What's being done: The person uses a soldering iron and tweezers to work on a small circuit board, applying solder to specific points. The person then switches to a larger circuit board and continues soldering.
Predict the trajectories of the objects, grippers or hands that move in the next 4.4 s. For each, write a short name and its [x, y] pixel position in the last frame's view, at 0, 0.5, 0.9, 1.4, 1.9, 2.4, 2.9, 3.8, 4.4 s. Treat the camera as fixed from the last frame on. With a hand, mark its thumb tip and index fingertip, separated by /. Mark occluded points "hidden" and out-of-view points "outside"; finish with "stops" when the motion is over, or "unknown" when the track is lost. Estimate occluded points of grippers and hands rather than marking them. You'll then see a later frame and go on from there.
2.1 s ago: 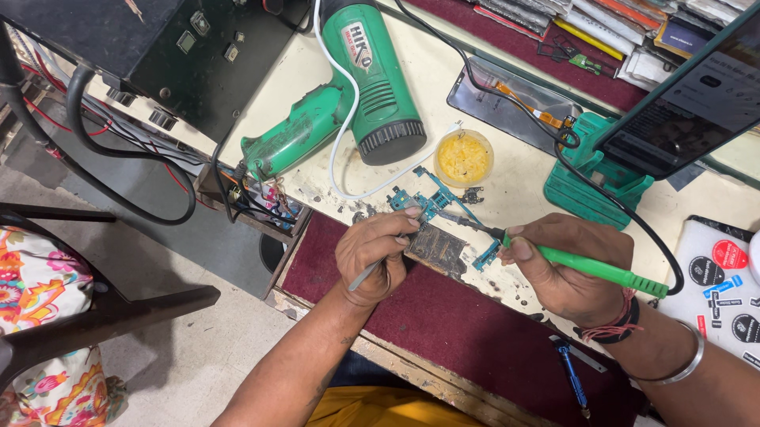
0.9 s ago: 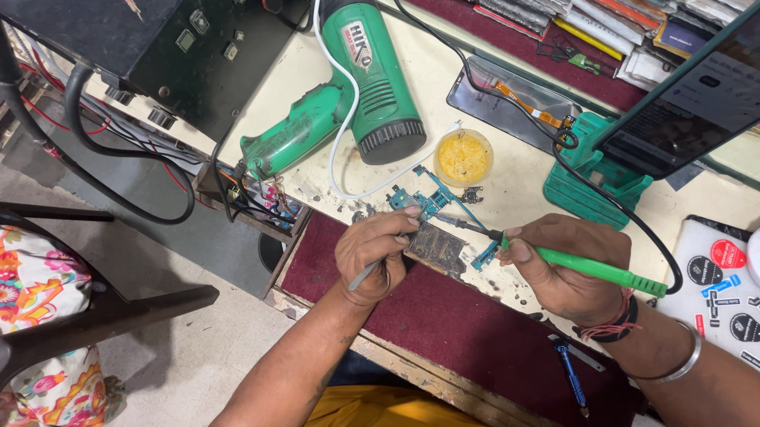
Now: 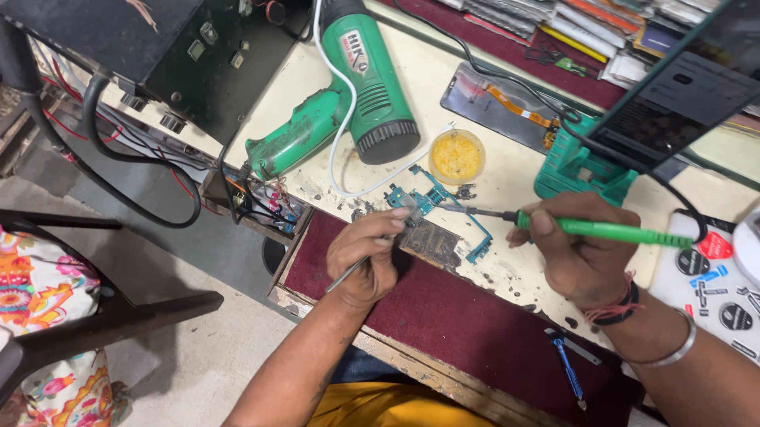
green soldering iron: [574, 227] [602, 200] [612, 193] [604, 196] [603, 194] [611, 191] [573, 209] [603, 205] [663, 183]
metal tweezers: [360, 261] [365, 239] [393, 225] [403, 224] [404, 229] [410, 259] [487, 290] [400, 227] [401, 239]
larger teal circuit board: [430, 199] [431, 205] [428, 204] [442, 210] [434, 217] [448, 228] [444, 225] [439, 220] [447, 223]
left hand: [396, 238]/[379, 239] [355, 248]/[369, 228] [416, 248]/[400, 188] [414, 239]/[405, 197] [416, 250]/[400, 211] [438, 252]/[427, 211] [525, 280]/[521, 217] [421, 249]/[393, 209] [420, 251]/[410, 219]
right hand: [537, 212]/[534, 215] [576, 190]/[565, 198] [587, 180]/[576, 187] [575, 187]/[566, 186] [573, 187]/[564, 188] [577, 187]/[574, 187] [529, 212]/[549, 195] [552, 208]/[567, 189] [623, 181]/[614, 180]

